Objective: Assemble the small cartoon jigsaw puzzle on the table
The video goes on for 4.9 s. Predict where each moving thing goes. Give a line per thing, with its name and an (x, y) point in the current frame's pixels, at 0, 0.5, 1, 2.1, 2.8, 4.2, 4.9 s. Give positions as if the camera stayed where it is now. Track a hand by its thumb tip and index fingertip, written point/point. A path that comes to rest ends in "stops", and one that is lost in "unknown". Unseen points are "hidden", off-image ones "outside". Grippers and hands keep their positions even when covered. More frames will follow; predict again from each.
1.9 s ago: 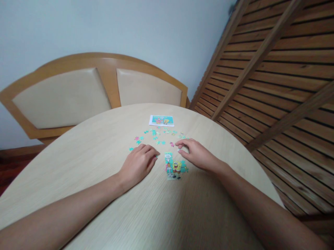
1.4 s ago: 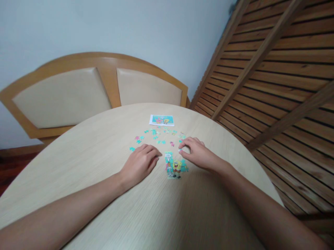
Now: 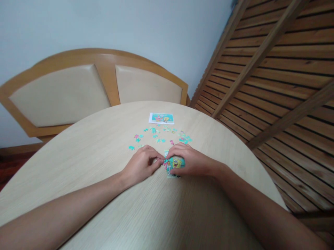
bright pink puzzle piece: (172, 142) (172, 142) (172, 142) (172, 142) hidden (179, 148) (179, 148)
left hand: (162, 160)/(165, 162) (164, 164)/(166, 161) (164, 165)/(162, 166) (155, 155)/(158, 150) (158, 156)/(160, 154) (162, 167)/(170, 165) (162, 166)/(169, 165)
right hand: (170, 174)/(167, 162) (170, 173)/(167, 163) (170, 174)/(168, 164) (172, 171)/(171, 161) (175, 146)/(170, 144) (178, 149)/(179, 147) (179, 151)/(179, 147)

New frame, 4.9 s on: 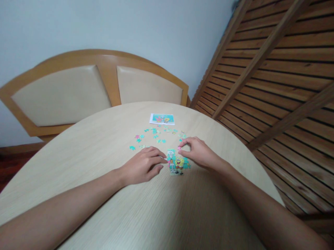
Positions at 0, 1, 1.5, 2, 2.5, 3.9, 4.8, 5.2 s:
bright pink puzzle piece: (179, 149) (167, 165) (167, 166) (168, 165) (166, 170) stops
turquoise and pink puzzle piece: hidden hidden hidden hidden (157, 155) (160, 158) (162, 161) (163, 161)
left hand: (162, 166)/(169, 165) (164, 166)/(166, 160) (165, 170)/(168, 169) (165, 170)/(169, 169) (157, 159)/(160, 151) (160, 157)/(164, 153) stops
right hand: (179, 151)/(179, 148) (166, 164)/(166, 164) (173, 159)/(171, 159) (171, 160)/(171, 159) (171, 160)/(171, 159) (169, 163)/(168, 162) (167, 166)/(166, 165) (167, 166)/(166, 165)

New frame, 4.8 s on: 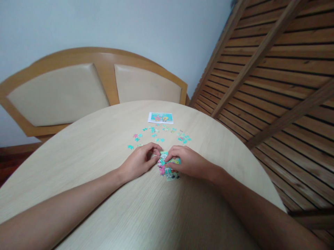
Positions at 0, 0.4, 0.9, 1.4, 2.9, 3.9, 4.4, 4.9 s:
partly assembled cartoon puzzle: (172, 166) (172, 166) (172, 165) (172, 165) (177, 164) (176, 161) stops
turquoise and pink puzzle piece: (161, 160) (161, 160) (163, 161) (163, 160) (166, 156) hidden hidden hidden
light pink puzzle piece: (136, 135) (136, 135) (136, 135) (136, 135) hidden (158, 155) (161, 165) (163, 166)
left hand: (159, 157)/(162, 152) (158, 157)/(161, 152) (161, 163)/(162, 164) (161, 168)/(162, 168) (143, 144)/(144, 134) (156, 155)/(163, 147) (161, 166)/(164, 165) (162, 166)/(165, 166)
right hand: (165, 165)/(165, 164) (166, 165)/(165, 164) (166, 165)/(166, 164) (167, 165)/(166, 164) (188, 137)/(185, 133) (169, 160)/(164, 151) stops

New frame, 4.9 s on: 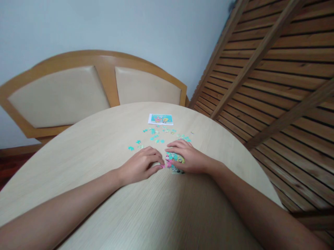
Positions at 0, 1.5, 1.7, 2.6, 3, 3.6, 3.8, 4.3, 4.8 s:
partly assembled cartoon puzzle: (176, 161) (176, 162) (176, 161) (176, 162) (177, 163) (176, 157) (175, 155) stops
light pink puzzle piece: (164, 167) (165, 165) (166, 166) (166, 165) (167, 165) (166, 159) stops
beige puzzle piece: (192, 133) (192, 133) (192, 133) (192, 133) (194, 135) (197, 137) (196, 138) (195, 140) (187, 139)
left hand: (162, 167)/(165, 167) (166, 167)/(167, 163) (165, 167)/(166, 168) (164, 170)/(166, 170) (164, 169)/(165, 171) (162, 166)/(168, 163) (161, 164)/(167, 160) stops
right hand: (170, 162)/(165, 153) (169, 164)/(164, 153) (169, 164)/(163, 153) (169, 164)/(163, 153) (188, 137)/(186, 133) (199, 139)/(194, 136) (196, 139)/(195, 138) (194, 140)/(194, 141) (188, 140)/(186, 140)

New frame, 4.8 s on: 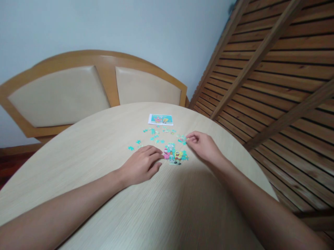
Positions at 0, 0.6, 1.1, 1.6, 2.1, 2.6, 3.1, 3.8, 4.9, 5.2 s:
beige puzzle piece: (187, 139) (165, 157) (163, 161) (164, 163) (165, 164) (165, 165) (165, 165) (165, 165) hidden hidden
green and yellow puzzle piece: hidden hidden hidden hidden hidden hidden hidden hidden (184, 145) (189, 150)
left hand: (160, 163)/(167, 159) (159, 163)/(163, 161) (160, 164)/(163, 159) (162, 165)/(162, 162) (165, 170)/(165, 163) (165, 168)/(162, 166) stops
right hand: (188, 141)/(186, 140) (167, 158)/(165, 158) (165, 156)/(162, 155) (169, 152)/(166, 151) (168, 155)/(164, 154) (168, 157)/(163, 156) (168, 156)/(164, 151) (176, 144)/(171, 138) (188, 147)/(183, 147) (195, 148)/(188, 150)

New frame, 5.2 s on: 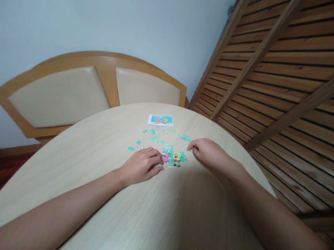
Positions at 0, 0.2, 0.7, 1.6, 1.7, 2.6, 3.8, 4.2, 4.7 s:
green and yellow puzzle piece: (188, 150) (191, 150) (191, 150) (189, 149) (189, 149) (169, 159) (165, 164) stops
right hand: (195, 149)/(188, 150) (191, 152)/(190, 150) (190, 152)/(190, 151) (188, 151)/(189, 149) (187, 151)/(189, 150) (171, 157)/(169, 159) (167, 164)/(165, 163) (167, 163)/(165, 163) (168, 161)/(165, 163)

